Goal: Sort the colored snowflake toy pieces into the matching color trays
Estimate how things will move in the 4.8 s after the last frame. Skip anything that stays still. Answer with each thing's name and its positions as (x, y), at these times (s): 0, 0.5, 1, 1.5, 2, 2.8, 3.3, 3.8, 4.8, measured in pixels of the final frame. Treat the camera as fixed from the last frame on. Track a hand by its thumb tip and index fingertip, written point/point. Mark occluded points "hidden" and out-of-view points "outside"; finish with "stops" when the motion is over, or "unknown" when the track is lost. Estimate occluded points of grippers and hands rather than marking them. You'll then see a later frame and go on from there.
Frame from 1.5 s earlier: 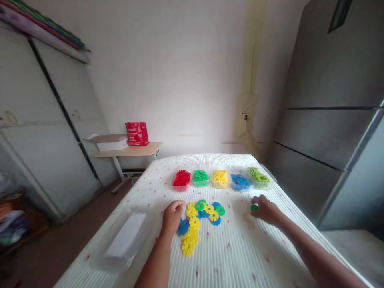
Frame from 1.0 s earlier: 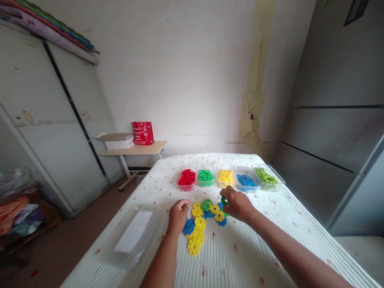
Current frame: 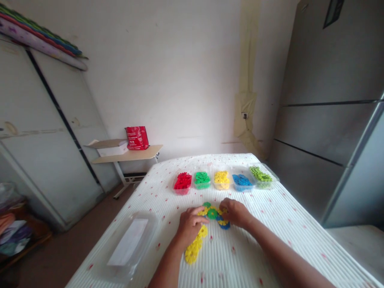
green snowflake piece: (231, 215) (241, 217) (247, 218) stops
green snowflake piece: (212, 214) (212, 214) (223, 208) (230, 204) (232, 205) stops
green snowflake piece: (207, 205) (207, 205) (207, 205) (207, 205) (207, 205) (212, 206) (215, 207) (213, 210) hidden
yellow snowflake piece: (220, 211) (236, 203) (217, 209) (218, 211) (218, 209) (205, 209) (203, 217) stops
left hand: (198, 224)/(210, 222) (196, 220)/(206, 213) (195, 218)/(203, 212) (195, 217)/(202, 211) (194, 216)/(202, 212) (190, 212)/(195, 208) (190, 212)/(196, 210) (191, 212)/(196, 210) (185, 210)/(188, 201)
right hand: (226, 214)/(221, 211) (238, 207)/(233, 200) (219, 213)/(214, 208) (227, 206)/(222, 198) (220, 214)/(215, 205) (210, 208)/(200, 206) (216, 209)/(215, 206) (214, 218)/(212, 211) (203, 211)/(200, 204)

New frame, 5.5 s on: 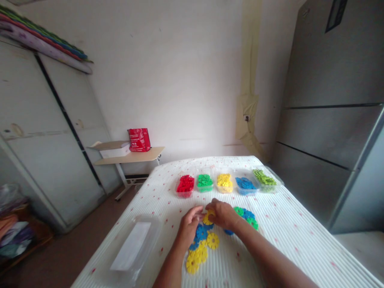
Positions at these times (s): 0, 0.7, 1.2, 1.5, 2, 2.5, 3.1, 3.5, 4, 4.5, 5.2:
yellow snowflake piece: (239, 222) (239, 222) (239, 222) (239, 222) (239, 222) (239, 223) (239, 225) (237, 224) (226, 183) hidden hidden
yellow snowflake piece: (208, 218) (209, 217) (221, 182) hidden hidden hidden hidden hidden hidden hidden hidden
yellow snowflake piece: (207, 220) (208, 218) (208, 218) (208, 218) (206, 218) (216, 212) (236, 223) (236, 223) (225, 182) hidden hidden
blue snowflake piece: (209, 226) (209, 226) (209, 226) (209, 226) (209, 226) (209, 226) (209, 226) (209, 226) (209, 226) (209, 226) (228, 225)
left hand: (199, 217)/(202, 207) (192, 213)/(195, 208) stops
right hand: (211, 217)/(206, 210) (211, 229)/(208, 215) (218, 190)/(217, 185) (211, 202)/(211, 196) (207, 221)/(205, 218) (217, 219)/(210, 207) (243, 231)/(233, 225) (241, 230)/(234, 221) (228, 185)/(222, 179) (210, 232)/(203, 229) (229, 231)/(226, 223)

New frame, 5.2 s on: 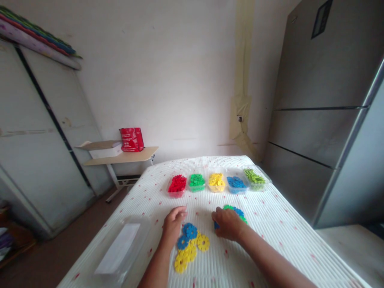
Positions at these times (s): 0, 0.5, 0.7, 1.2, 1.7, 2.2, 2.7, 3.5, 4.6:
green snowflake piece: (229, 208) (229, 208) (229, 208) (229, 208) (215, 212) stops
blue snowflake piece: (217, 225) (219, 225) (230, 194) hidden hidden hidden hidden hidden hidden
blue snowflake piece: (217, 223) (219, 223) (230, 193) hidden hidden hidden hidden hidden hidden
blue snowflake piece: (188, 229) (188, 229) (188, 229) (188, 229) (188, 229) (188, 229) (188, 229) (199, 227) (222, 197)
blue snowflake piece: (191, 232) (191, 232) (191, 232) (191, 232) (191, 232) (199, 230) (205, 222) (205, 224) (223, 196)
left hand: (184, 213)/(186, 209) (184, 214)/(186, 209) (184, 213)/(186, 209) (183, 214)/(186, 209) (193, 213)/(195, 206) (181, 209)/(182, 205) stops
right hand: (218, 229)/(216, 221) (223, 230)/(219, 222) (227, 197)/(227, 191) (234, 201)/(231, 199) (224, 216)/(217, 218) (204, 235)/(194, 226) (204, 226)/(200, 219) (207, 233)/(199, 221) (223, 200)/(219, 190)

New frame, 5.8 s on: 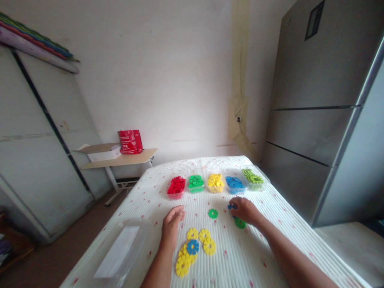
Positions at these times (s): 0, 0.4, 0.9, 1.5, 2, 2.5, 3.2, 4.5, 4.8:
green snowflake piece: (213, 214) (213, 214) (213, 214) (213, 214) (227, 208) (234, 220) hidden hidden hidden
blue snowflake piece: hidden (235, 211) (234, 194) hidden hidden hidden hidden hidden hidden
blue snowflake piece: (232, 206) (234, 210) (233, 193) hidden hidden hidden hidden hidden hidden
yellow snowflake piece: (209, 246) (209, 246) (209, 246) (209, 246) (209, 246) (209, 246) (209, 246) (209, 246) (233, 227)
yellow snowflake piece: (182, 266) (182, 266) (182, 266) (182, 266) (182, 266) (182, 266) (182, 266) (182, 266) (214, 226)
left hand: (182, 211)/(183, 208) (183, 211)/(183, 208) (183, 211)/(184, 208) (182, 211)/(183, 208) (182, 211)/(183, 208) (183, 211)/(184, 208) (181, 212)/(182, 207) (203, 229)/(209, 223) (217, 236)/(215, 220)
right hand: (234, 210)/(230, 206) (237, 214)/(234, 208) (234, 198)/(230, 189) (214, 213)/(211, 204) (228, 212)/(222, 206) (239, 225)/(232, 219) (190, 201)/(188, 194) (239, 221)/(237, 221) (233, 231)/(231, 225)

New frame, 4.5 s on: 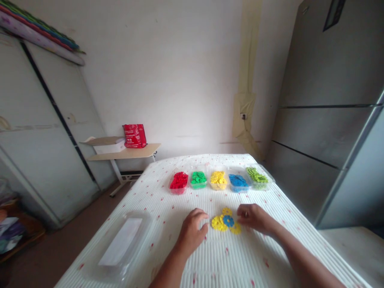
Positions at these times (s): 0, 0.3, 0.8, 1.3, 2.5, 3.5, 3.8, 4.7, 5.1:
blue snowflake piece: (228, 221) (228, 221) (228, 221) (228, 221) (228, 221) (230, 223) (237, 195) hidden hidden
yellow snowflake piece: (236, 228) (235, 225) (232, 210) (232, 214) hidden hidden hidden hidden hidden
yellow snowflake piece: (217, 223) (216, 223) (207, 216) (206, 214) (209, 190) hidden hidden hidden hidden
yellow snowflake piece: hidden hidden (224, 221) (224, 221) (224, 221) (224, 221) (224, 221) (231, 210) (223, 221)
left hand: (205, 226)/(211, 220) (219, 233)/(217, 217) (207, 222)/(209, 210) (204, 221)/(206, 208) (208, 194)/(208, 187) (189, 214)/(195, 214) stops
right hand: (241, 219)/(240, 219) (235, 229)/(233, 223) (238, 216)/(227, 204) (234, 219)/(228, 212) (245, 206)/(245, 212) (230, 236)/(228, 225) (235, 201)/(231, 193) (235, 217)/(229, 207) (225, 229)/(222, 222)

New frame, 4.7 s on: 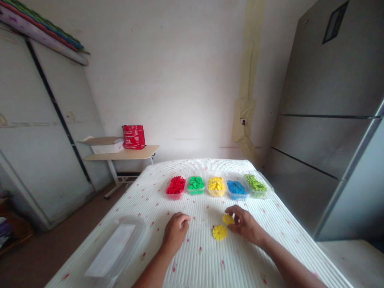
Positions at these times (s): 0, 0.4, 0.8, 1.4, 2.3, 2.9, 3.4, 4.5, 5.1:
clear tray of red pieces: (176, 187) (176, 187) (176, 187) (176, 187) (176, 187) (176, 187) (176, 187) (185, 234) (185, 236)
yellow snowflake piece: (228, 219) (219, 231) (221, 231) (218, 180) hidden hidden hidden hidden hidden
yellow snowflake piece: (220, 233) (217, 233) (219, 233) (218, 182) hidden hidden hidden hidden hidden
left hand: (185, 222)/(191, 222) (185, 221)/(191, 221) (186, 221)/(191, 222) (185, 222)/(191, 222) (182, 224)/(189, 218) (182, 225)/(188, 220) (176, 219)/(182, 209) (176, 272)/(184, 259) (116, 273)/(105, 246)
right hand: (232, 227)/(226, 216) (221, 240)/(218, 232) (223, 241)/(221, 230) (217, 186)/(217, 178) (223, 223)/(226, 230) stops

